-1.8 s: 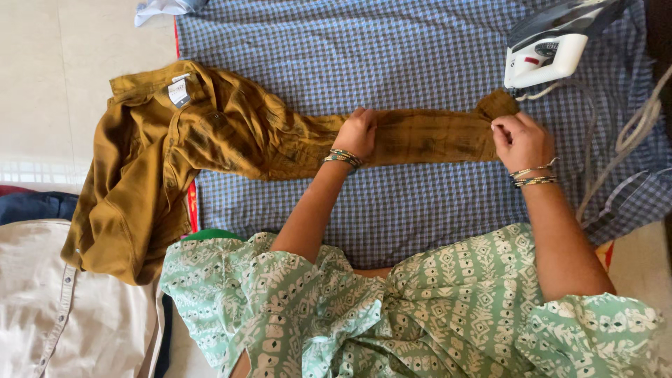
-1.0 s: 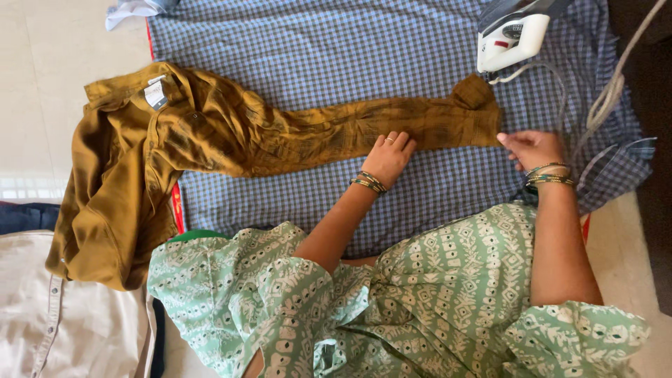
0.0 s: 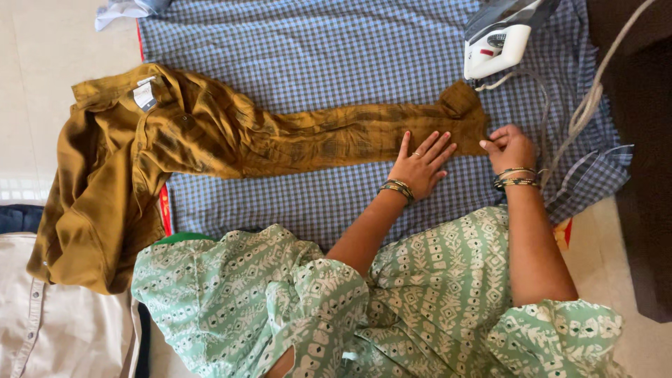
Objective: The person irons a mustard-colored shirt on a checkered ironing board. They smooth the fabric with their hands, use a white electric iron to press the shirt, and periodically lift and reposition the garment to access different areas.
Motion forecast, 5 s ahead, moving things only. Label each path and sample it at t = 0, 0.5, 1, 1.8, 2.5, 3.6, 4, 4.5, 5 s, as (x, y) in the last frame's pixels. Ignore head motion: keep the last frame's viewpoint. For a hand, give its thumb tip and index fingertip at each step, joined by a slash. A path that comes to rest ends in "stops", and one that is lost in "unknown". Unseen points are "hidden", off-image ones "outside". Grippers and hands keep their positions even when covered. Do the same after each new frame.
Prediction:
white electric iron: (504, 38) (504, 38) (584, 91) (519, 165) (514, 166) (486, 158) (488, 159) (488, 164) (480, 168)
left hand: (445, 173)/(455, 146) (448, 173)/(462, 151) (451, 173)/(464, 149) (362, 186)/(382, 162) (398, 128)/(398, 116) (388, 111)/(397, 101) (357, 174)/(372, 159) (289, 177)/(293, 169) (311, 149)/(303, 131)
right hand: (482, 142)/(494, 137) (488, 101)/(517, 81) (609, 96)/(594, 95) (502, 137)/(510, 150) (513, 147)/(517, 155) (481, 136)/(490, 151) (481, 136)/(490, 151) (484, 139)/(490, 153) (478, 143)/(485, 156)

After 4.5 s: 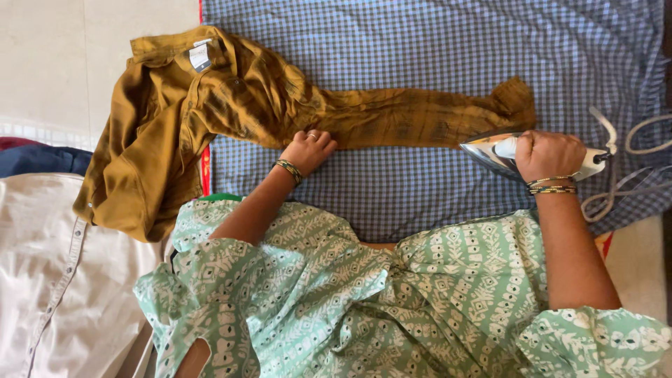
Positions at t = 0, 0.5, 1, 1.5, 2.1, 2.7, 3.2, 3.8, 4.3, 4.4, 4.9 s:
white electric iron: (533, 159) (525, 160) (524, 157) (515, 155) (496, 154) (459, 151) (430, 145) (447, 143) (539, 154) (538, 156) (513, 158)
left hand: (321, 151)/(326, 143) (348, 124)/(342, 105) (379, 100)/(384, 93) (374, 109)/(377, 86) (317, 119)/(321, 92) (350, 160)/(366, 146) (326, 149)/(330, 141) (318, 150)/(318, 143) (316, 153)/(316, 145) (312, 154)/(313, 146) (289, 146)/(290, 151)
right hand: (530, 133)/(534, 149) (524, 137)/(528, 151) (520, 133)/(524, 148) (511, 133)/(512, 145) (487, 130)/(493, 146) (446, 128)/(455, 145) (411, 125)/(418, 136) (435, 120)/(441, 133) (539, 129)/(544, 144) (541, 134)/(544, 147) (513, 139)/(517, 150)

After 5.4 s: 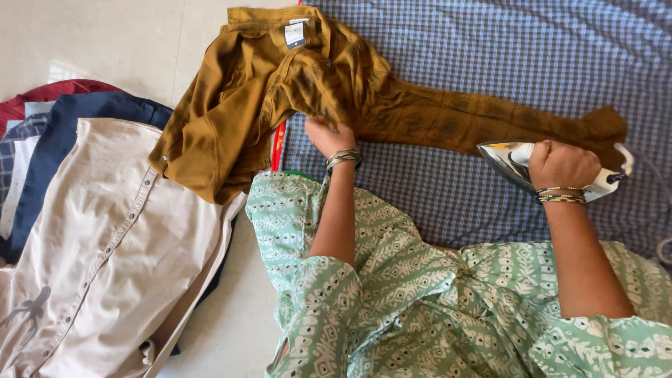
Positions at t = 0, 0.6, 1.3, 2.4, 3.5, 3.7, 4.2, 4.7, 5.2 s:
white electric iron: (548, 169) (543, 167) (547, 166) (534, 160) (498, 150) (491, 148) (459, 140) (451, 139) (432, 136)
left hand: (345, 121)/(333, 122) (371, 76)/(376, 73) (377, 86)/(372, 55) (367, 86)/(376, 76) (352, 117)/(363, 115) (351, 118)/(363, 114) (356, 126)/(372, 115) (334, 124)/(348, 98) (355, 122)/(355, 124)
right hand: (548, 143)/(551, 157) (542, 143)/(544, 160) (548, 141)/(547, 159) (534, 137)/(534, 153) (494, 125)/(498, 141) (488, 123)/(492, 140) (450, 114)/(456, 131) (441, 114)/(448, 129) (420, 113)/(427, 128)

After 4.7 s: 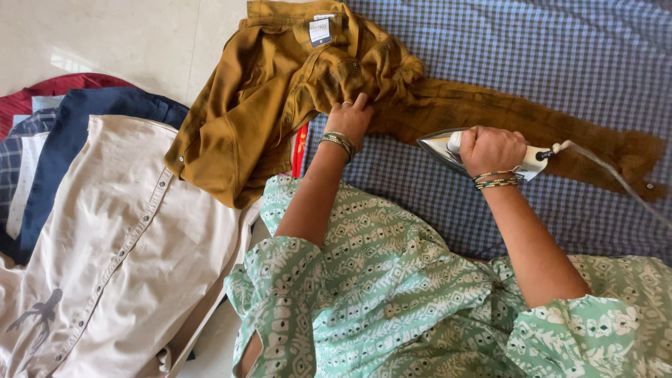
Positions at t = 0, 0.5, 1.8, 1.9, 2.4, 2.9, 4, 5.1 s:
white electric iron: (483, 153) (463, 150) (448, 149) (445, 147) (442, 146) (506, 160) (470, 154) outside
left hand: (357, 133)/(373, 106) (379, 131)/(378, 133) (365, 139)/(388, 124) (366, 136)/(385, 124) (365, 130)/(371, 123) (366, 138)/(373, 131) (358, 135)/(365, 130) (392, 146)/(400, 139)
right hand: (473, 127)/(479, 141) (451, 126)/(457, 140) (435, 124)/(440, 137) (431, 120)/(435, 134) (426, 124)/(430, 139) (500, 135)/(505, 150) (460, 129)/(463, 143) outside

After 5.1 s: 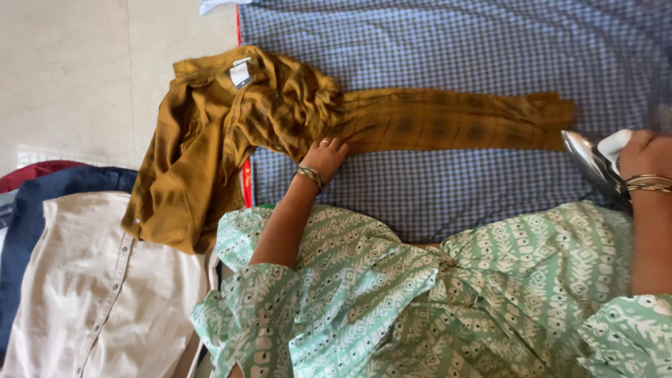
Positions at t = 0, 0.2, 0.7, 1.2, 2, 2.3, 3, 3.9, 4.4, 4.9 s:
mustard plaid shirt: (284, 118) (284, 118) (284, 118) (287, 117) (291, 124) (300, 119) (304, 120) (306, 123) (313, 121) (303, 117)
white electric iron: (609, 164) (648, 160) (633, 65) (655, 66) (655, 66) (655, 66) (655, 66) (666, 72) (625, 111) (587, 132)
left hand: (335, 158)/(340, 150) (328, 159)/(335, 149) (323, 159)/(331, 147) (320, 153)/(323, 147) (356, 147)/(360, 136) (419, 121)/(427, 103) (415, 116)/(417, 111) (561, 167)/(569, 135) (494, 118)/(501, 103) (508, 112)/(509, 103)
right hand: (626, 132)/(630, 152) (656, 110)/outside (629, 82)/(657, 67) (552, 144)/(565, 150) (563, 137)/(571, 127) (555, 142)/(556, 130) (564, 136)/(566, 136) (638, 108)/outside (640, 93)/(657, 99) (592, 108)/(618, 114)

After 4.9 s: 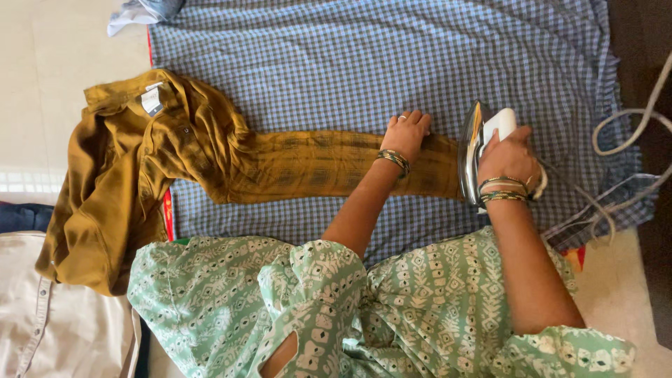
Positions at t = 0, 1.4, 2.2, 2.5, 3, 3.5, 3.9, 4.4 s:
mustard plaid shirt: (205, 153) (214, 162) (214, 162) (214, 162) (219, 154) (218, 162) stops
white electric iron: (491, 155) (465, 184) (483, 170) (493, 200) (486, 190) (474, 167) (470, 165) (457, 160)
left hand: (426, 131)/(427, 121) (317, 164)/(307, 136) (319, 163)/(308, 136) (373, 145)/(372, 133) (450, 141)/(447, 132) (416, 132)/(418, 126) (374, 138)/(373, 127) (342, 168)/(328, 138)
right hand: (494, 131)/(520, 136) (449, 187)/(475, 167) (467, 173)/(501, 160) (471, 214)/(487, 184) (452, 196)/(482, 180) (442, 166)/(476, 156) (439, 165)/(471, 157) (458, 168)/(462, 130)

